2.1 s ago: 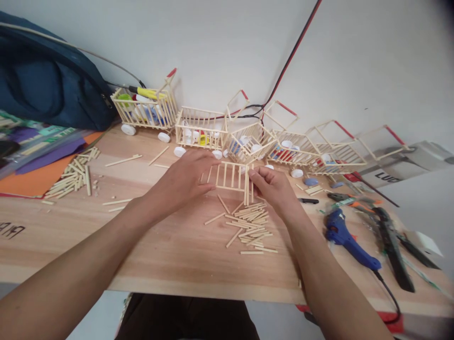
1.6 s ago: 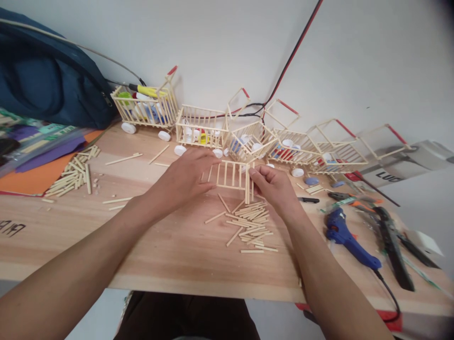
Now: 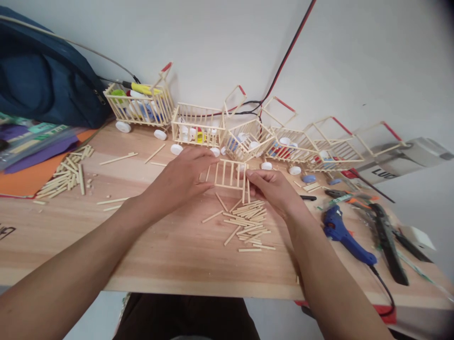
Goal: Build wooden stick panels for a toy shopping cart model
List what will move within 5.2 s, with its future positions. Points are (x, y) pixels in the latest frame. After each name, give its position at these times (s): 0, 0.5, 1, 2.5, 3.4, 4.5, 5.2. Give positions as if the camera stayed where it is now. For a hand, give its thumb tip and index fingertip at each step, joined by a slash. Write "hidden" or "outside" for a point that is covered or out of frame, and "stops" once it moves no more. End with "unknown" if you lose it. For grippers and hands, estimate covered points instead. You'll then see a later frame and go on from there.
ladder-shaped wooden stick panel: (221, 173) (220, 173) (220, 173) (216, 169) (219, 173) (210, 167) (209, 169)
short wooden stick: (244, 184) (244, 185) (245, 185) (255, 184) (243, 182) (246, 181) (237, 176)
left hand: (213, 182)/(221, 163) (213, 182)/(223, 164) (212, 182)/(222, 163) (207, 177)/(214, 158) (212, 182)/(221, 164) (201, 175)/(206, 159) (215, 179)/(221, 178)
right hand: (245, 172)/(247, 187) (243, 171)/(243, 185) (244, 170)/(243, 183) (254, 178)/(259, 187) (240, 173)/(244, 178) (242, 172)/(246, 178) (239, 172)/(242, 178)

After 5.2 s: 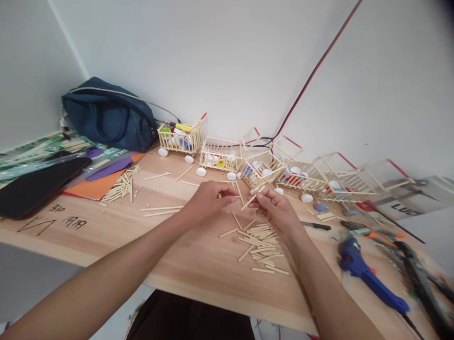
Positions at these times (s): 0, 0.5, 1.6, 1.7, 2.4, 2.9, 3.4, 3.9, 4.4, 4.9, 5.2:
short wooden stick: (253, 197) (267, 196) (240, 191) (235, 195) (235, 248) (269, 221) (275, 206) (275, 210) stops
short wooden stick: hidden hidden (292, 205) (286, 205) hidden (292, 247) (281, 211) (281, 217) stops
clear chopstick wrapper with green print: hidden hidden hidden hidden hidden hidden hidden hidden outside (195, 182) (222, 181)
left hand: (234, 198)/(240, 198) (235, 197)/(234, 200) (235, 190)/(227, 197) (235, 191)/(229, 198) (249, 206)/(243, 207) (240, 189)/(240, 192) (119, 164)/(121, 162) (56, 159)/(30, 166) outside (212, 179)/(211, 178) (231, 181)/(229, 176)
right hand: (256, 194)/(257, 199) (254, 194)/(254, 198) (283, 202)/(282, 206) (272, 200)/(271, 204) (238, 220)/(240, 229) (259, 207)/(263, 214) (278, 203)/(280, 206) (277, 203)/(278, 205) (277, 202)/(279, 205) (230, 224)/(226, 224) (236, 215)/(242, 219)

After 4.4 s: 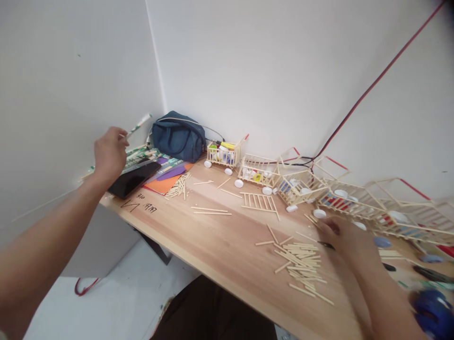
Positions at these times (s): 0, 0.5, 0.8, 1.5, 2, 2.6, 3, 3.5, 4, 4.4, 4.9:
clear chopstick wrapper with green print: (133, 130) (248, 181) (259, 185) (268, 188) (290, 231) (274, 239) (239, 221) (139, 165) (133, 169) stops
long wooden chopstick: hidden hidden hidden hidden hidden (301, 225) (330, 223) (302, 244) (291, 228) (306, 243) (279, 212)
left hand: (125, 142)/(130, 134) (255, 187)/(255, 185) (272, 190)/(270, 186) (280, 184)/(278, 199) (289, 241)/(291, 256) (274, 247)/(275, 264) (248, 228)/(248, 238) (137, 162)/(135, 167) (130, 153)/(132, 154) (240, 190)/(240, 192) (290, 223)/(282, 229)
right hand: (318, 222)/(321, 226) (270, 229)/(264, 231) (274, 223)/(279, 230) (269, 228)/(274, 246) (320, 210)/(307, 217) (314, 208)/(308, 215) (362, 203)/(349, 206) (315, 209)/(304, 213) (315, 210)/(305, 211) (320, 207)/(311, 207) (322, 206)/(310, 208)

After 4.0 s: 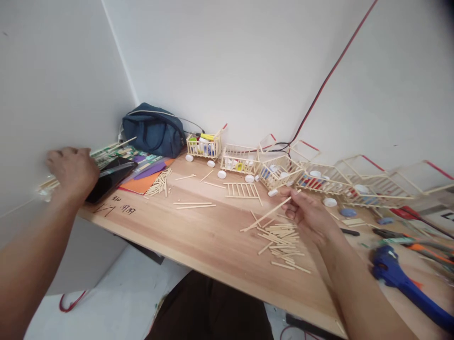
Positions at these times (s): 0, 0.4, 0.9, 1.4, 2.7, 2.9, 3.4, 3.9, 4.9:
ladder-shaped wooden stick panel: (243, 191) (243, 191) (243, 191) (243, 191) (245, 196) (245, 196) (242, 201) stops
long wooden chopstick: (271, 212) (285, 223) (259, 198) (266, 210) (263, 199) stops
left hand: (96, 153)/(100, 155) (219, 181)/(221, 183) (269, 207)/(262, 214) (281, 216)/(270, 230) (246, 208)/(239, 194) (247, 211)/(240, 195) (238, 187)/(237, 193) unknown
right hand: (291, 192)/(283, 194) (295, 189)/(288, 190) (296, 187)/(287, 191) (265, 204)/(268, 212) (271, 204)/(273, 209) (270, 205)/(272, 208) (269, 205)/(270, 206) stops

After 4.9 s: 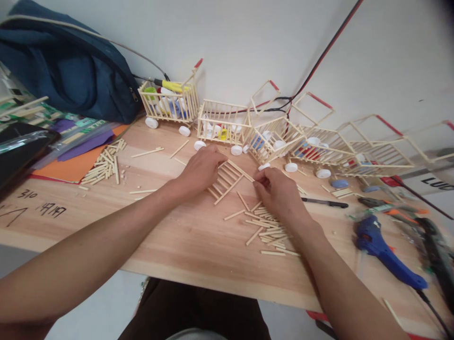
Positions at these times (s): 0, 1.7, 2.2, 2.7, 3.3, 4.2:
ladder-shaped wooden stick panel: (225, 182) hidden hidden hidden (243, 179) hidden

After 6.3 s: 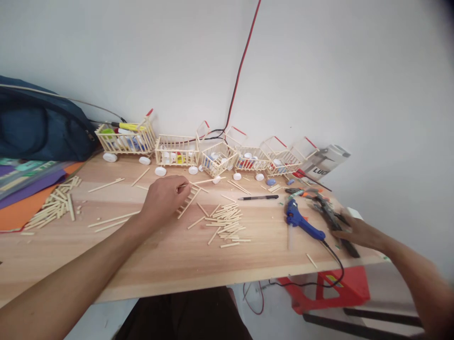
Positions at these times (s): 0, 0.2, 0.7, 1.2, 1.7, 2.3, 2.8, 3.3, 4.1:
long wooden chopstick: (201, 182) (200, 181) (198, 178) (196, 168) (191, 169) (193, 172) (192, 174) (196, 176) (206, 190)
black cutting pliers: (335, 225) (335, 223) (353, 217) (287, 207) (190, 192) (188, 191) (189, 193) (190, 196) (203, 205)
left hand: (188, 186)/(186, 194) (186, 186)/(186, 193) (186, 183)/(188, 189) (184, 178)/(189, 183) (181, 177)/(176, 190) (184, 178)/(179, 191) (183, 182)/(173, 194) (186, 183)/(182, 197) (200, 195)/(200, 209)
right hand: (332, 221)/(335, 218) (333, 226)/(337, 223) (348, 227)/(353, 226) unknown

